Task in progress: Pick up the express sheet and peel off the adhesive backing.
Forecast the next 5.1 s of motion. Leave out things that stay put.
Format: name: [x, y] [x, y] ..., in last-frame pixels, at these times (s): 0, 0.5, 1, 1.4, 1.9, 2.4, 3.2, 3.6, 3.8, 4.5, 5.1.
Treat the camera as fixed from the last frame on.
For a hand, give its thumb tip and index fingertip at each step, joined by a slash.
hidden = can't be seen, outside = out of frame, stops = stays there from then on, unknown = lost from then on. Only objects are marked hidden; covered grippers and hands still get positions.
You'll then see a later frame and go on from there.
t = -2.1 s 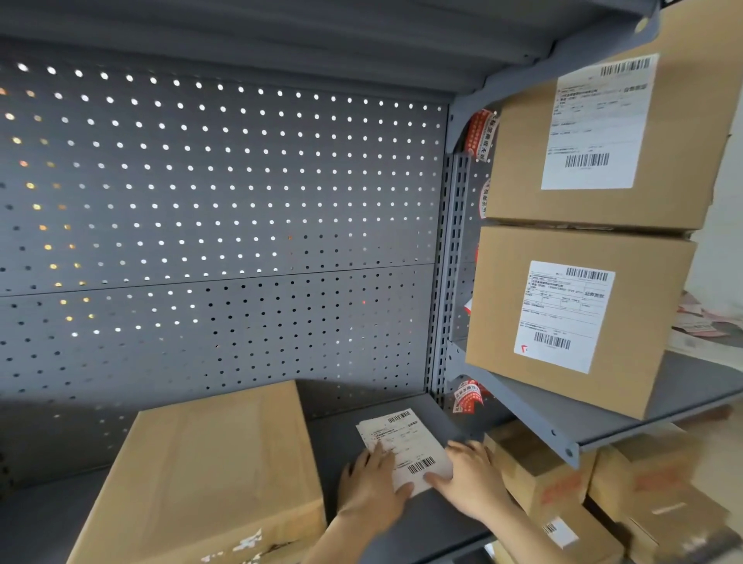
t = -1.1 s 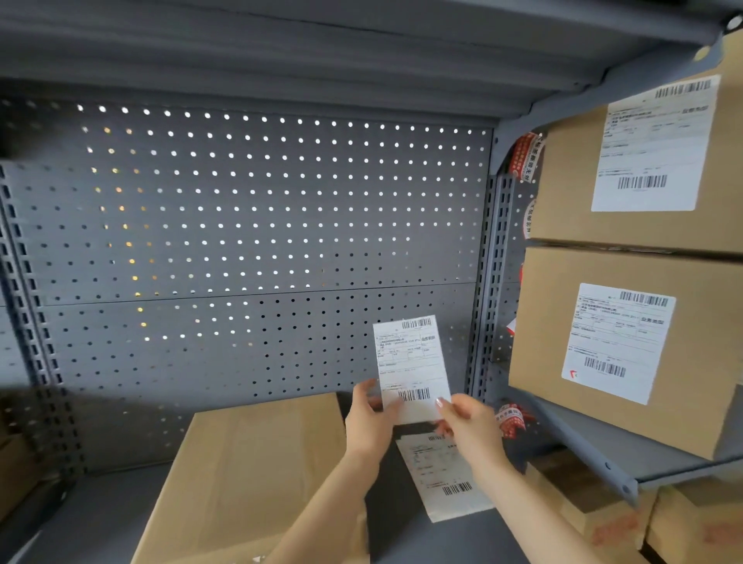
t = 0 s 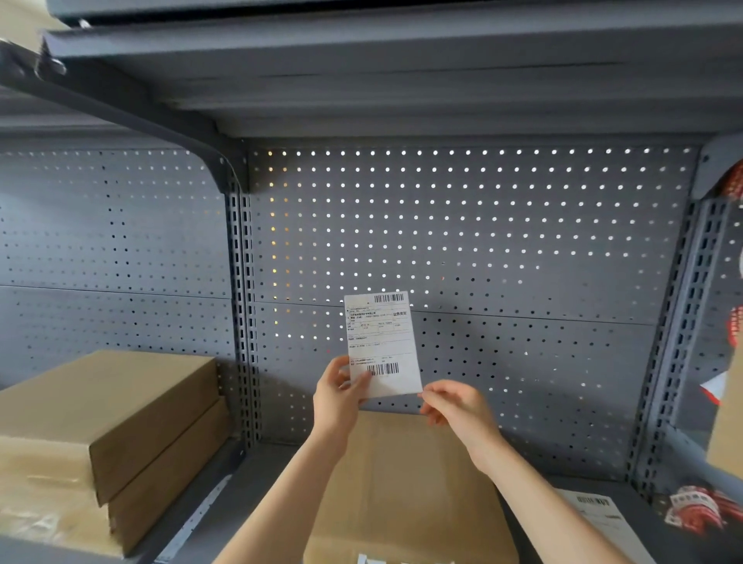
white printed shipping label: [382, 344] [388, 343] [384, 343] [384, 343] [389, 419] [391, 410] [401, 391] [396, 366] [388, 366] [353, 368] [362, 396]
translucent white backing paper: hidden hidden hidden hidden hidden hidden [410, 383] [428, 368] [432, 368] [448, 366] [507, 389]
left hand: [368, 372]/[365, 362] [373, 371]/[371, 360] [371, 369]/[366, 358] [369, 368]/[365, 357] [389, 379]/[394, 370] [405, 368]/[410, 385] [394, 364]/[402, 378] [366, 356]/[378, 368] [351, 354]/[361, 366] [295, 365]/[309, 380] [328, 359]/[342, 376]
right hand: [423, 394]/[419, 398] [426, 392]/[422, 396] [422, 390]/[419, 395] [422, 387]/[419, 395] [419, 383]/[412, 389] [410, 376]/[405, 382] [417, 374]/[420, 394] [446, 366]/[441, 375] [459, 360]/[452, 369] [498, 358]/[491, 367] [533, 375]/[523, 383]

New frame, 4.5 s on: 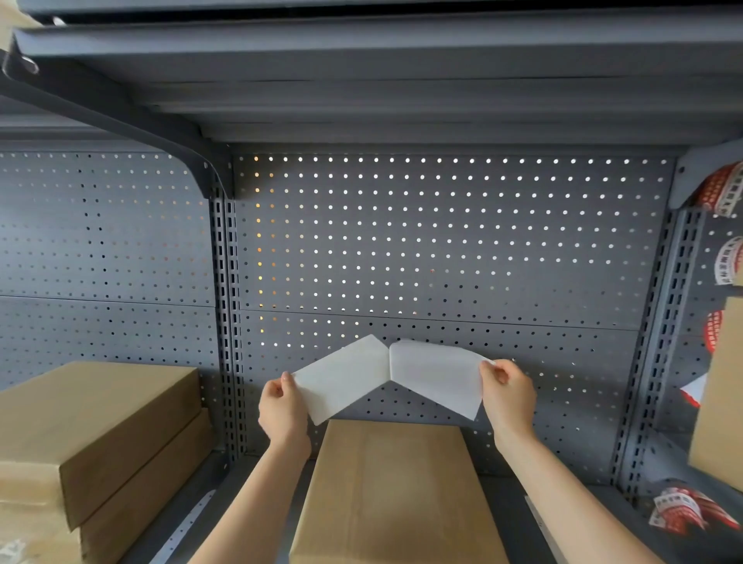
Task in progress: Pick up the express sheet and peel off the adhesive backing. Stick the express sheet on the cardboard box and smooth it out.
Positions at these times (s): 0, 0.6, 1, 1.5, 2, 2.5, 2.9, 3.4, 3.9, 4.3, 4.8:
white printed shipping label: [341, 377] [351, 406] [404, 399] [415, 400] [390, 395] [364, 392] [378, 359] [388, 347] [393, 384] [399, 411] [398, 441]
translucent white backing paper: [438, 374] [494, 395] [544, 442] [527, 502] stops
left hand: [282, 375]/[296, 390] [316, 368]/[331, 386] [369, 369]/[384, 386] [381, 370]/[396, 392] [361, 362]/[371, 383] [350, 369]/[352, 375] [387, 393]/[369, 382] [365, 371]/[342, 359] [376, 419]/[380, 400] [381, 452]/[385, 422] [382, 488]/[382, 448]
right hand: [487, 365]/[480, 374] [521, 382]/[512, 390] [563, 408]/[559, 428] [554, 420]/[554, 440] [442, 370]/[438, 388] [379, 351]/[382, 378] [395, 377]/[385, 371] [416, 366]/[411, 359] [421, 407]/[415, 397] [427, 458]/[424, 422] [428, 490]/[424, 444]

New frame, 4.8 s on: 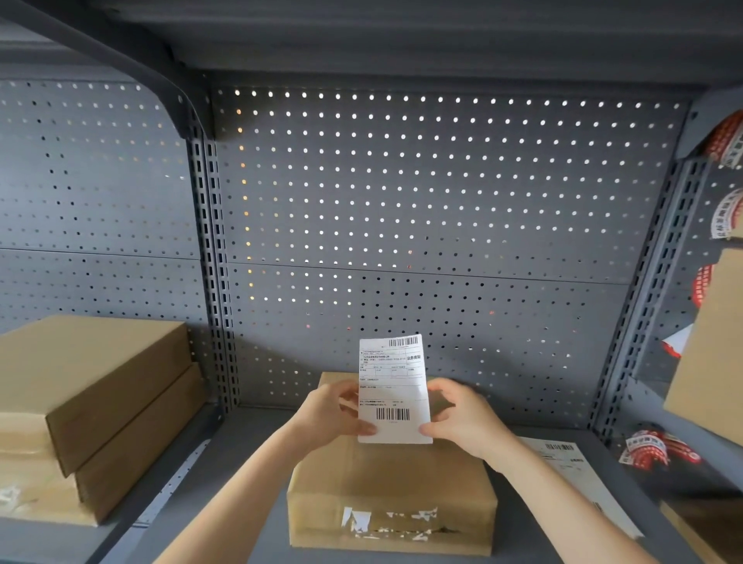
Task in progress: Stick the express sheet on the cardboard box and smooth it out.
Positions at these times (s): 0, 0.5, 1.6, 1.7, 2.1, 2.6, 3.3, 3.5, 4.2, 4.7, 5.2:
white printed shipping label: [392, 390] [394, 396] [394, 402] [393, 401] [392, 402] [390, 403] [390, 408] [391, 409] [390, 413] stops
left hand: [376, 433]/[376, 396] [376, 440]/[372, 403] [380, 444]/[371, 388] [375, 449]/[369, 387] [374, 448]/[369, 389] [377, 435]/[364, 389] [382, 422]/[368, 380] [384, 415]/[368, 376] [386, 399]/[367, 374] [377, 373]/[358, 378] [381, 367]/[355, 363]
right hand: [420, 433]/[417, 393] [420, 444]/[428, 367] [416, 447]/[414, 382] [416, 447]/[414, 382] [407, 450]/[411, 379] [400, 436]/[408, 376] [399, 426]/[407, 369] [400, 416]/[407, 369] [397, 402]/[402, 364] [404, 380]/[413, 370] [398, 367]/[427, 364]

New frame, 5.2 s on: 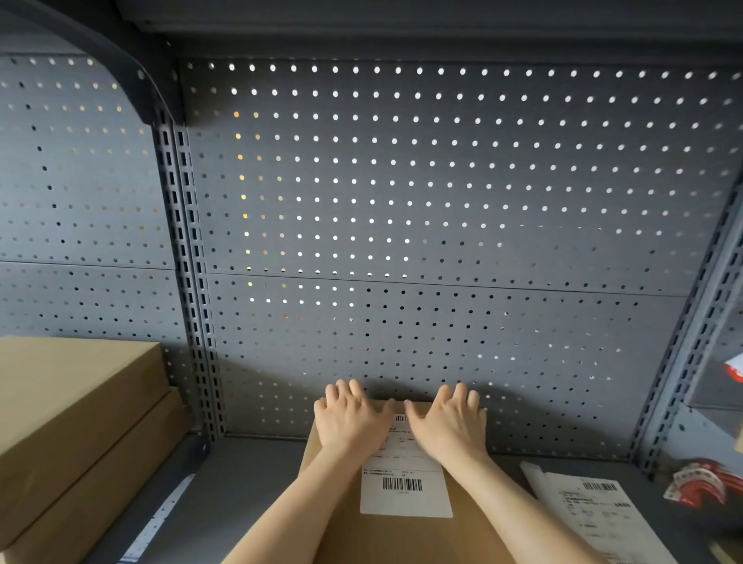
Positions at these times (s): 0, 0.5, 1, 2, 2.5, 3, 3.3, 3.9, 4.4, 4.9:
left hand: [389, 394]/[359, 388] [376, 398]/[356, 394] [349, 409]/[348, 393] [381, 415]/[341, 390] [353, 423]/[348, 409] [398, 438]/[340, 404] [395, 438]/[342, 404] [357, 436]/[342, 403] [383, 435]/[357, 425] [405, 460]/[349, 420]
right hand: [409, 395]/[442, 388] [414, 401]/[439, 396] [434, 402]/[443, 395] [419, 419]/[458, 404] [439, 422]/[459, 403] [405, 438]/[462, 416] [407, 438]/[462, 415] [444, 450]/[462, 415] [427, 440]/[460, 422] [415, 462]/[465, 432]

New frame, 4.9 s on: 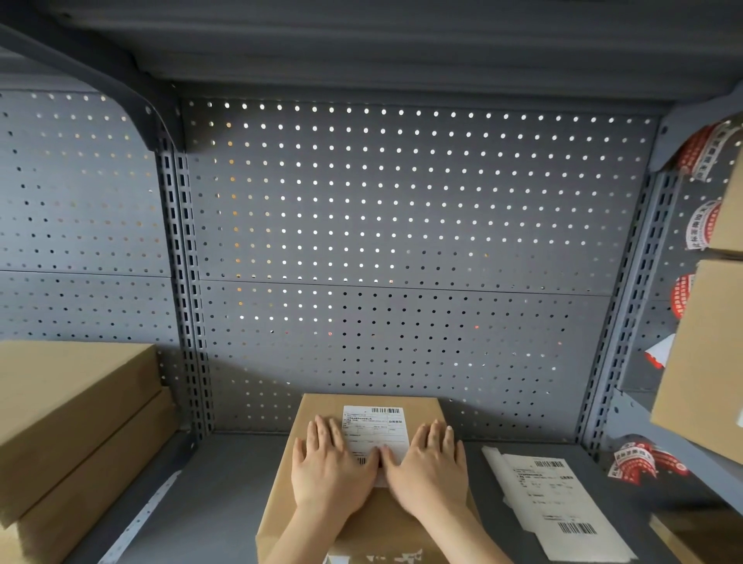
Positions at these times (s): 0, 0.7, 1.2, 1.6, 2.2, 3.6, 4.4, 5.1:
left hand: [375, 438]/[327, 408] [357, 438]/[331, 409] [335, 436]/[332, 410] [353, 438]/[334, 416] [372, 450]/[334, 415] [369, 466]/[321, 425] [353, 463]/[328, 428] [317, 458]/[324, 428]
right hand: [385, 440]/[430, 416] [395, 441]/[427, 417] [417, 442]/[425, 417] [395, 441]/[429, 423] [384, 451]/[430, 424] [379, 465]/[433, 435] [403, 466]/[429, 437] [430, 464]/[424, 438]

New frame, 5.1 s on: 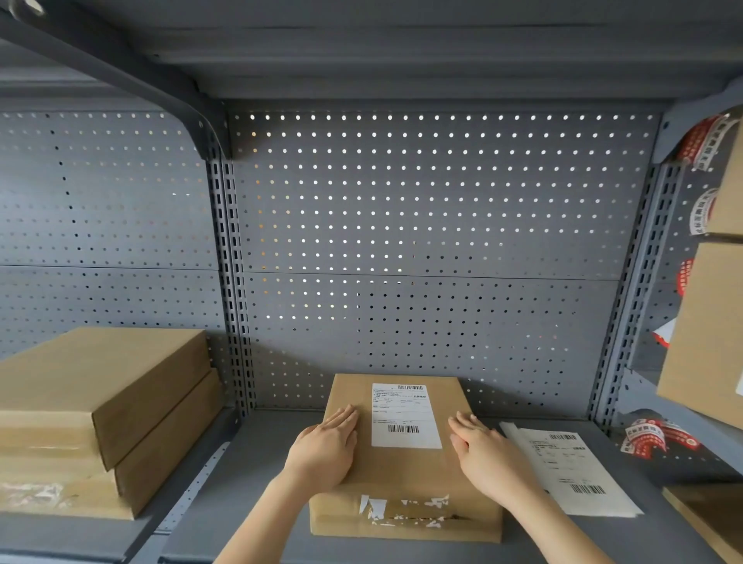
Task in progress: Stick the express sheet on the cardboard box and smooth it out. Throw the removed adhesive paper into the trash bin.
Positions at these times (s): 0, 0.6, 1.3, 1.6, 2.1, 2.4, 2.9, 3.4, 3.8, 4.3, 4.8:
translucent white backing paper: [515, 438] [515, 438] [515, 438] [515, 438] [515, 438] [515, 438] [525, 443] [535, 447] [537, 461] [545, 454] [548, 415]
left hand: [353, 424]/[358, 400] [338, 425]/[360, 413] [400, 399]/[396, 376] [396, 396]/[392, 374] [361, 396]/[350, 376] [386, 415]/[350, 385] [392, 392]/[387, 377] [520, 420]/[523, 403] [520, 451]/[528, 440] [526, 437]/[525, 436] [528, 410]/[522, 407]
right hand: [453, 429]/[447, 409] [458, 428]/[445, 405] [408, 400]/[408, 376] [409, 398]/[412, 375] [425, 394]/[439, 376] [412, 412]/[443, 385] [473, 410]/[476, 392] [536, 454]/[553, 454] [541, 468]/[558, 466] [557, 460]/[563, 461] [570, 417]/[569, 416]

